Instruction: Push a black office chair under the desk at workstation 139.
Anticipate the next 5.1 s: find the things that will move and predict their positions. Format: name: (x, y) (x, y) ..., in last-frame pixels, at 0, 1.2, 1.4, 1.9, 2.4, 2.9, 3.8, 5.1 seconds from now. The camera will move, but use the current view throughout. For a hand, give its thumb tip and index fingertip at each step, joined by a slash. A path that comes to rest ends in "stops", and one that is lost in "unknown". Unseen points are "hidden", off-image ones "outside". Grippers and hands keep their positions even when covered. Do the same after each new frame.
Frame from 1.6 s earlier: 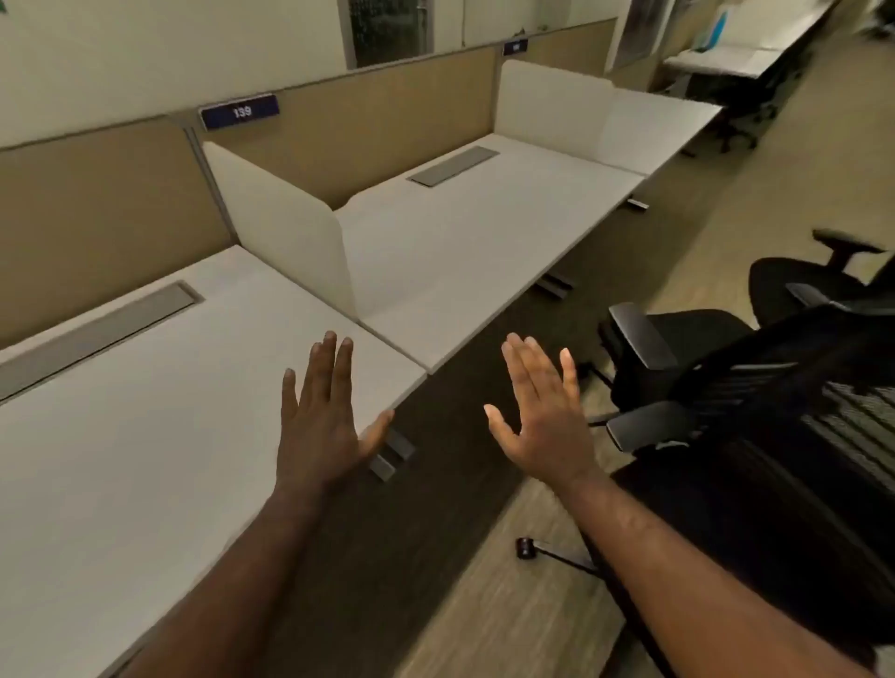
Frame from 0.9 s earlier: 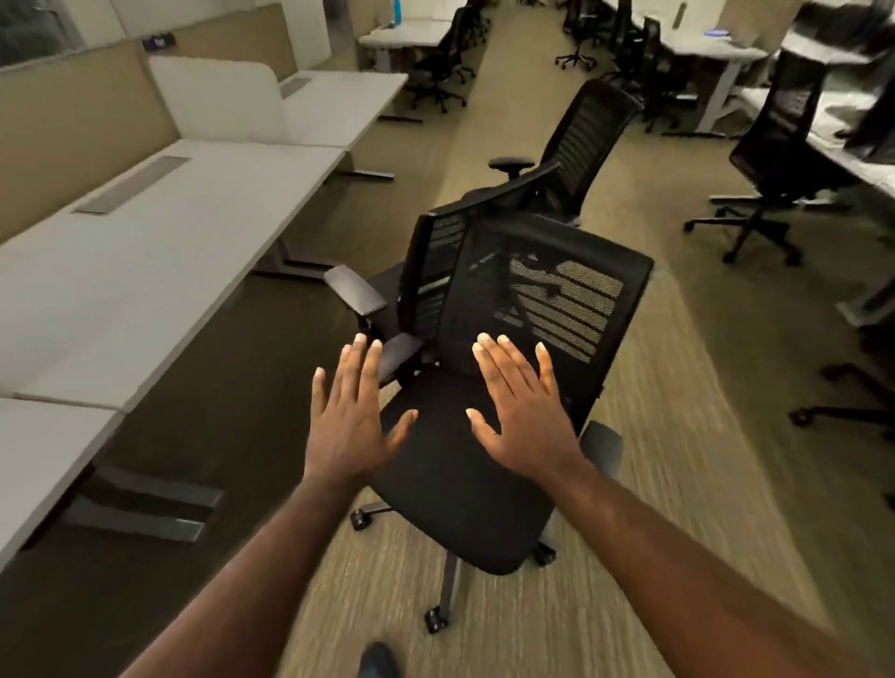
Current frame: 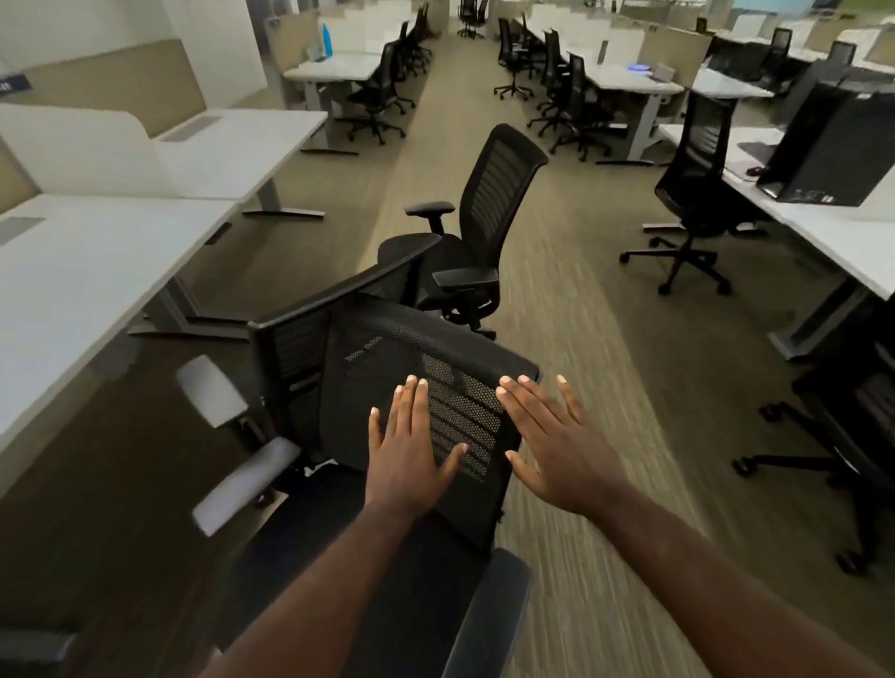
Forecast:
black mesh-back office chair: (385, 496) (385, 496) (377, 498) (384, 512) (379, 531) (370, 552) outside outside
left hand: (464, 441)/(417, 381) (467, 327)/(411, 324) (453, 323)/(395, 327) (449, 324)/(397, 362) (469, 346)/(426, 381) (465, 369)/(429, 419) (388, 527)/(381, 612) outside
right hand: (509, 454)/(507, 387) (494, 307)/(467, 273) (464, 301)/(434, 275) (422, 319)/(383, 315) (406, 339)/(362, 341) (399, 366)/(357, 366) (322, 506)/(264, 499) outside

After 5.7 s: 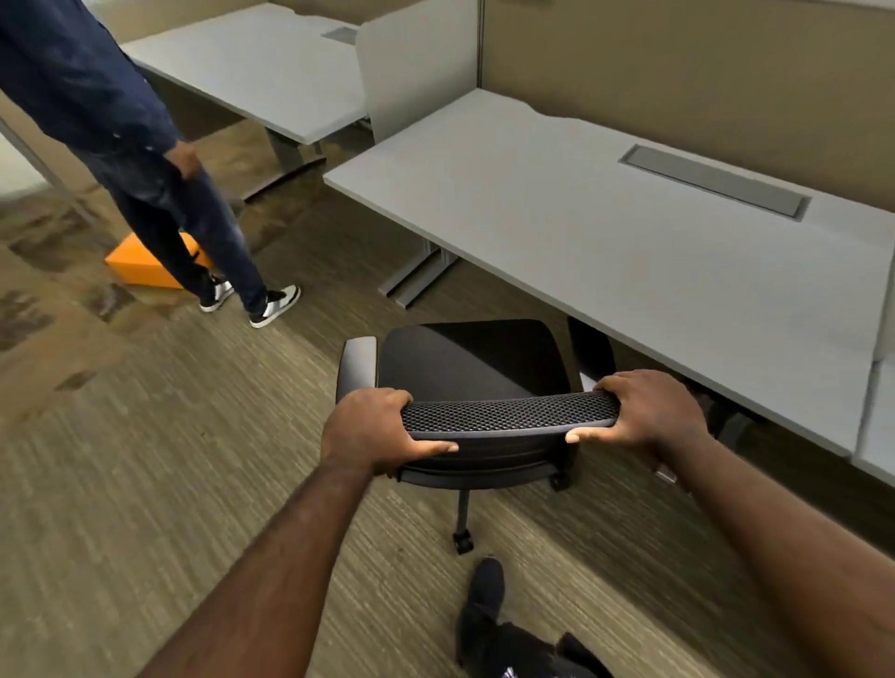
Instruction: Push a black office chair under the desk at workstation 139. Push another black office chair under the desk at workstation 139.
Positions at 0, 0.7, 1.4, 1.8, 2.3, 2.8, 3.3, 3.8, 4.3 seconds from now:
black mesh-back office chair: (473, 408) (432, 274) (379, 225) (364, 213) (361, 218) (453, 320) stops
left hand: (456, 440)/(405, 408) (393, 284)/(373, 268) (333, 218)/(332, 206) (316, 204)/(323, 192) (310, 196)/(325, 185) (403, 211)/(433, 190) (605, 488)/(686, 442) outside unknown
right hand: (562, 431)/(592, 400) (470, 285)/(511, 285) (389, 225)/(437, 241) (363, 212)/(413, 234) (366, 214)/(418, 226) (461, 279)/(541, 269) (653, 566)/(791, 624) outside unknown

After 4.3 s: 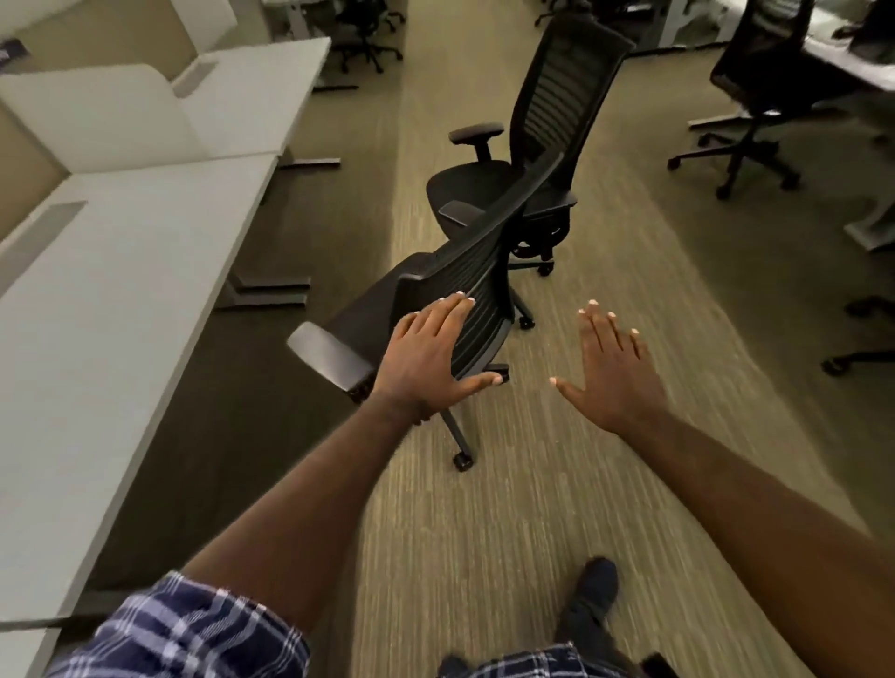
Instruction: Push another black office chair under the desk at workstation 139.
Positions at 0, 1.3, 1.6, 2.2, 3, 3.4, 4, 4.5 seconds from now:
black mesh-back office chair: (434, 301) (432, 329) (435, 327) (438, 321) (392, 326) (361, 332) (311, 325) (277, 328)
left hand: (497, 374)/(467, 296) (499, 227)/(453, 255) (511, 228)/(461, 258) (503, 238)/(460, 272) (429, 249)/(389, 289) (381, 257)/(340, 307) (317, 261)/(282, 315) (255, 288)/(217, 343)
right hand: (553, 374)/(588, 307) (530, 195)/(522, 174) (534, 191)/(534, 188) (528, 200)/(513, 189) (447, 209)/(432, 201) (394, 216)/(379, 210) (326, 220)/(314, 214) (272, 241)/(264, 236)

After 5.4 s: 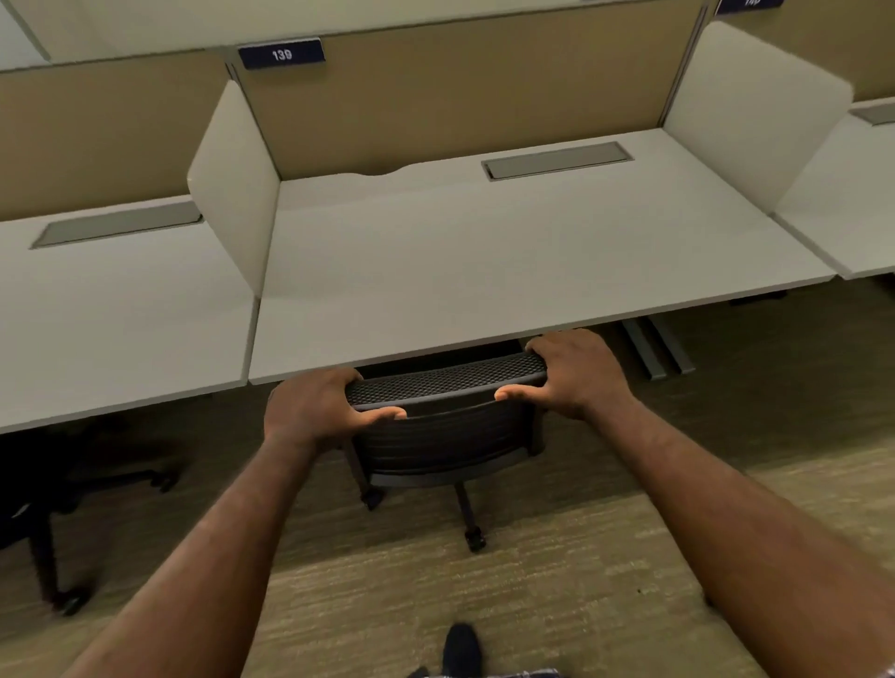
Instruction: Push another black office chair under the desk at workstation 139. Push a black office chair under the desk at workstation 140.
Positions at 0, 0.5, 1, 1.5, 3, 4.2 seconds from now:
black mesh-back office chair: (447, 426) (447, 421) (557, 435) stops
left hand: (404, 410)/(361, 389) (552, 396)/(524, 338) outside outside unknown
right hand: (495, 390)/(534, 361) (608, 416)/(654, 362) outside outside unknown

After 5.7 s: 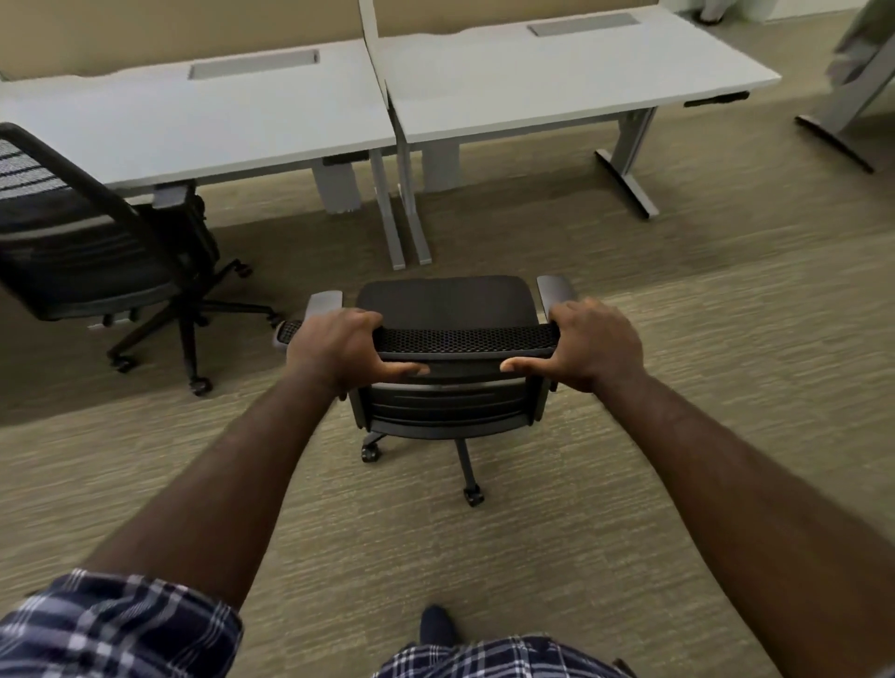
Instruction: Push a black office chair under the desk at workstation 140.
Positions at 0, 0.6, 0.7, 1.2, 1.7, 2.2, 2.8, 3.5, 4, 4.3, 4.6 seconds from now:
black mesh-back office chair: (447, 361) (478, 296) (495, 278) (532, 238) (540, 190) (538, 160) (547, 145) (587, 135) (605, 127) (613, 123) (613, 125)
left hand: (426, 361)/(381, 334) (459, 260)/(421, 246) (477, 246)/(438, 236) (537, 187)/(494, 187) (570, 131)/(527, 139) (570, 91)/(531, 98) (583, 69)/(544, 79) (632, 46)/(590, 60) (654, 32)/(614, 44) (662, 31)/(623, 42) (664, 29)/(626, 38)
right hand: (500, 357)/(558, 334) (523, 262)/(567, 252) (541, 246)/(584, 239) (591, 184)/(625, 180) (613, 126)/(637, 120) (609, 89)/(631, 85) (620, 68)/(640, 66) (666, 46)/(680, 50) (685, 30)/(700, 32) (693, 26)/(704, 30) (694, 24)/(704, 27)

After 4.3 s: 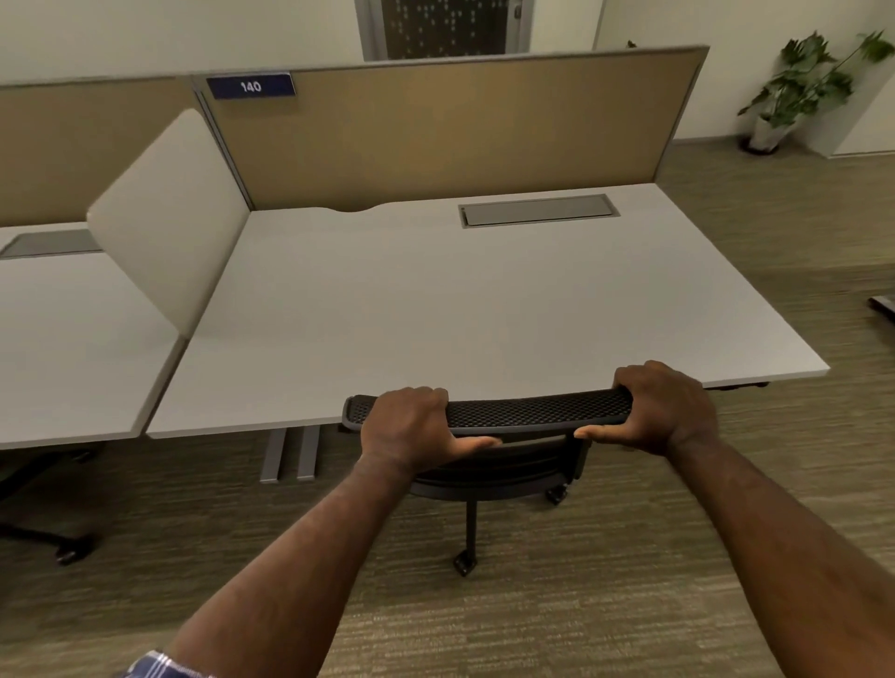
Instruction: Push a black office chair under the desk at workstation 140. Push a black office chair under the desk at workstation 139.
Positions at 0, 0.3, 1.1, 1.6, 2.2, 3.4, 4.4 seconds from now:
black mesh-back office chair: (28, 510) (28, 510) (28, 510) (28, 510) (28, 510) (28, 510) outside
left hand: (500, 442)/(435, 424) (509, 431)/(444, 416) (422, 463)/(368, 379) (30, 653)/outside outside outside outside
right hand: (577, 433)/(623, 403) (584, 420)/(627, 391) (483, 453)/(501, 346) (87, 590)/(102, 486) outside outside outside

